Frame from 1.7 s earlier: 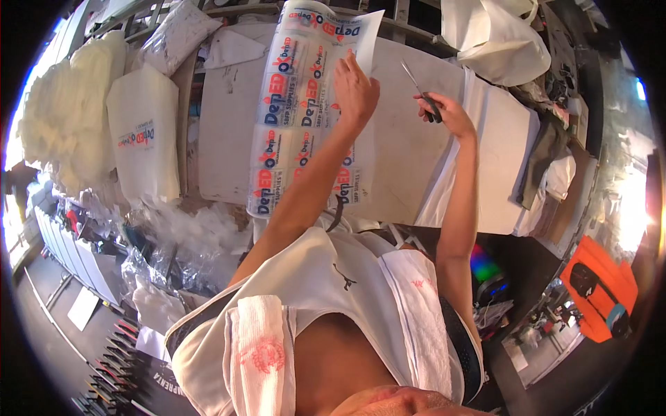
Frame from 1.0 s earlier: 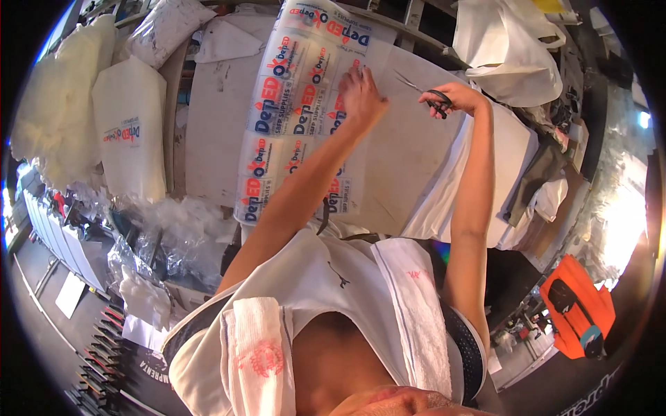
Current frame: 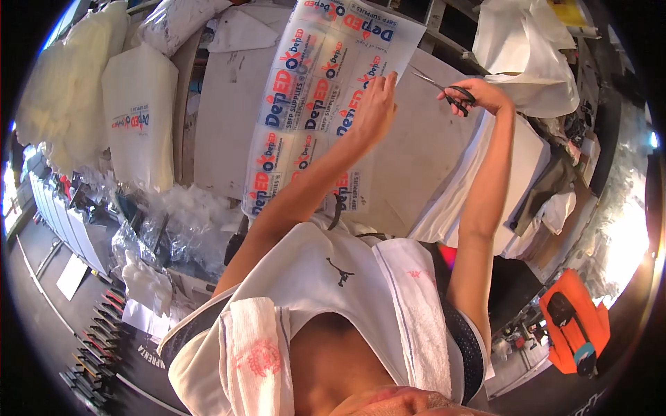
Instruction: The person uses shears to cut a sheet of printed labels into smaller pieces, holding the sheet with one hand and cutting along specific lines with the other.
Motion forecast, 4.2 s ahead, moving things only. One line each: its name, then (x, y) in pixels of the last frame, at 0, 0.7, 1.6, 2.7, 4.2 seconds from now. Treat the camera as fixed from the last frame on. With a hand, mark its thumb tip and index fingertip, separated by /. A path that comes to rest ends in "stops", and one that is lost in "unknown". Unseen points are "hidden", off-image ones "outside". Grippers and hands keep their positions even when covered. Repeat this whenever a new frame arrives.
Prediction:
left hand: (390, 102)/(394, 76) (404, 98)/(392, 72) (395, 100)/(399, 73) (402, 110)/(412, 86) (414, 124)/(428, 101)
right hand: (446, 89)/(443, 100) (436, 85)/(436, 89) (437, 84)/(435, 89) (434, 90)/(439, 95) (436, 91)/(435, 91)

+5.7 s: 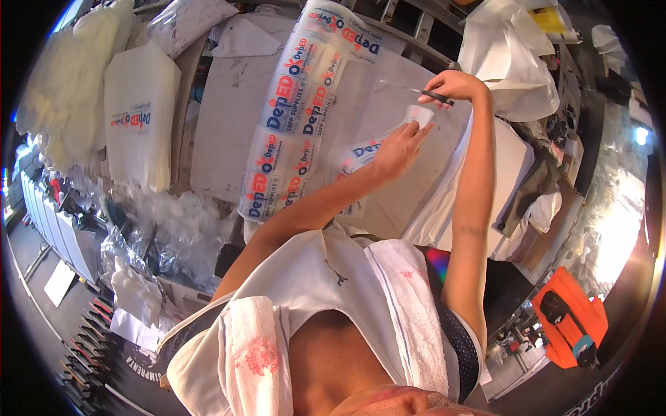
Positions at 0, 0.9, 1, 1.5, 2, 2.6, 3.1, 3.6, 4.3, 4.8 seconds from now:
black-handled shears: (423, 93) (423, 235) (419, 242) (399, 257) (399, 257) (371, 205) (330, 155) (323, 164) (347, 164) (316, 138)
roll of printed label film: (293, 116) (293, 116) (293, 116) (293, 116) (293, 116) (293, 125) (299, 114) (316, 117) (338, 125) (264, 101)
strip of printed labels: (364, 156) (391, 170) (388, 172) (389, 166) (398, 170) (411, 165) stops
left hand: (416, 149)/(431, 126) (373, 207)/(390, 180) (373, 213)/(387, 187) (402, 150)/(393, 125) (381, 197)/(409, 170) (309, 167)/(306, 146) (280, 142)/(274, 137) (287, 126)/(285, 127) (333, 147)/(314, 138) (248, 124)/(227, 107)
right hand: (422, 98)/(430, 99) (417, 237)/(419, 229) (411, 244)/(413, 238) (396, 255)/(398, 248) (394, 257)/(397, 249) (368, 206)/(372, 193) (322, 154)/(327, 151) (319, 157)/(323, 151) (340, 161)/(348, 153) (308, 148)/(319, 142)

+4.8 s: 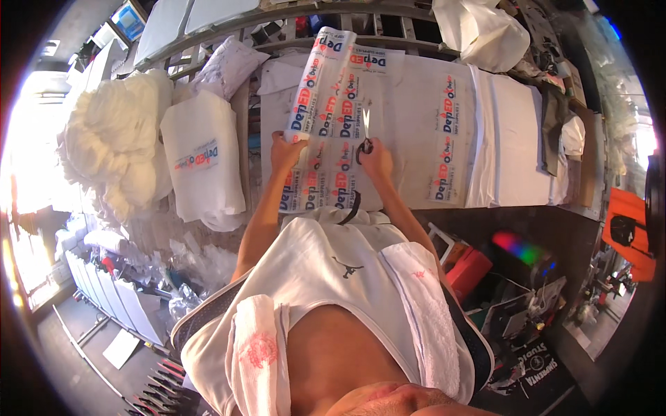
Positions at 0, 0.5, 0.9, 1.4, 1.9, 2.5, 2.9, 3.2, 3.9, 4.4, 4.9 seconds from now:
black-handled shears: (366, 139) (361, 148) (363, 128) (355, 127) (365, 134) (361, 148) (347, 167) (335, 174) (357, 161) (361, 165) (412, 166)
roll of printed label film: (314, 123) (313, 128) (312, 133) (313, 132) (301, 139) (301, 143) (303, 143) (303, 144) (301, 144) (304, 143) (320, 140)
left hand: (307, 142)/(284, 135) (303, 148)/(281, 140) (305, 154)/(279, 156) (341, 141)/(328, 133) (293, 164)/(296, 163) (292, 172)/(296, 167) (305, 169)/(307, 166) (313, 169)/(314, 167) (306, 172)/(311, 172) (317, 165)/(319, 166) (381, 160)/(374, 157)
right hand: (362, 150)/(369, 143) (353, 148)/(362, 144) (356, 137)/(366, 127) (351, 125)/(347, 124) (356, 140)/(357, 137) (354, 155)/(355, 151) (340, 170)/(342, 160) (327, 180)/(329, 165) (348, 166)/(350, 156) (352, 170)/(354, 160) (403, 169)/(403, 161)

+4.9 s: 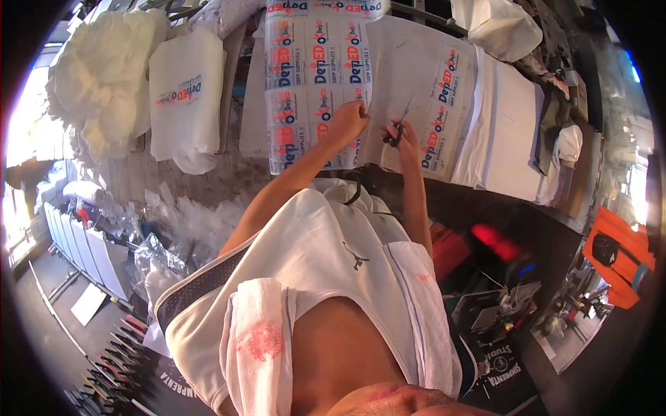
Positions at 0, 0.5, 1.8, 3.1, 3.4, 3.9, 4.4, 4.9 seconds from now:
black-handled shears: (400, 126) (385, 142) (384, 151) outside outside (480, 40) (477, 80) (485, 111)
roll of printed label film: (307, 85) (307, 92) (305, 90) (305, 83) (296, 76) (331, 69) (342, 101) (335, 100)
left hand: (368, 115)/(361, 111) (353, 141)/(350, 138) (316, 169)/(324, 169) (246, 160)/(250, 165) (222, 165)/(227, 165) (193, 144)/(192, 140) (199, 136)/(197, 133) (191, 141)/(179, 135)
right hand: (390, 126)/(391, 120) (379, 143)/(380, 137) (377, 150)/(378, 144) (347, 2)/outside (364, 1)/outside (459, 40)/(463, 27) (469, 81)/(472, 66) (473, 108)/(480, 97)

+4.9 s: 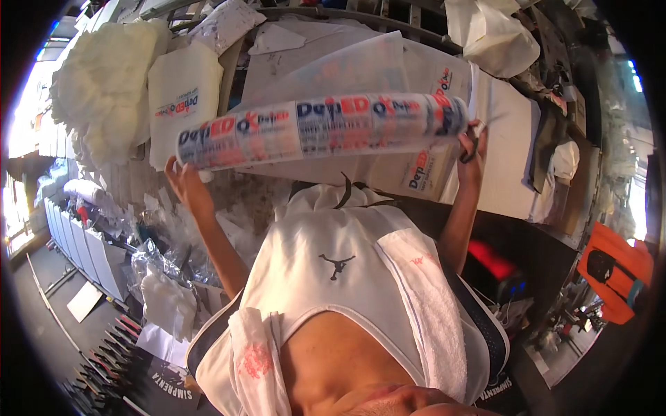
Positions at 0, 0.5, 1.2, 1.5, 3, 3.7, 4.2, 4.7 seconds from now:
black-handled shears: (476, 136) (488, 151) (523, 168) (516, 175) (448, 22) (450, 131) (434, 159) (464, 161)
roll of printed label film: (325, 125) (342, 150) (353, 126) (349, 139) (347, 61) (339, 67) (337, 73) (333, 85)
left hand: (187, 158)/(177, 150) (183, 150)/(185, 148) (168, 151)/(171, 139) (184, 163)/(172, 155) (280, 1)/outside (231, 117)/(230, 115) (242, 165)/(233, 149) (218, 164)/(221, 156)
right hand: (462, 134)/(472, 122) (480, 148)/(490, 135) (498, 161)/(519, 149) (494, 172)/(516, 162) (438, 22)/(447, 19) (441, 128)/(447, 127) (430, 153)/(435, 150) (455, 160)/(457, 141)

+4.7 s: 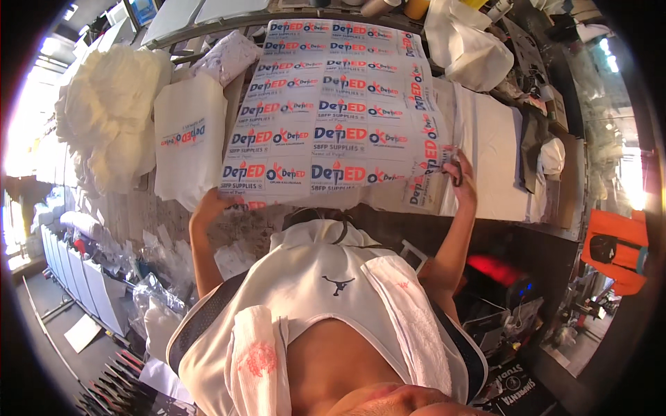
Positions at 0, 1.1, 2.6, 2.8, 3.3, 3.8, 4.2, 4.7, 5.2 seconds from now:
black-handled shears: (457, 168) (438, 239) (422, 216) (416, 217) (415, 217) (425, 215) (418, 209) (413, 214) (425, 255)
roll of printed label film: (331, 112) (331, 170) (336, 138) (336, 138) (336, 138) (346, 143) (344, 151) (340, 189) (353, 203)
left hand: (227, 191)/(228, 184) (230, 251)/(233, 244) (318, 228)/(321, 232) (318, 229)/(320, 231) (347, 231)/(351, 232) (377, 233)/(401, 224) (362, 263)/(362, 258) (366, 300)/(364, 293) (372, 307)/(368, 300)
right hand: (448, 168)/(448, 151) (426, 243)/(426, 232) (412, 216)/(417, 209) (405, 219)/(413, 211) (406, 227)/(402, 211) (419, 222)/(406, 204) (413, 219)/(402, 205) (413, 222)/(402, 216) (432, 262)/(423, 258)

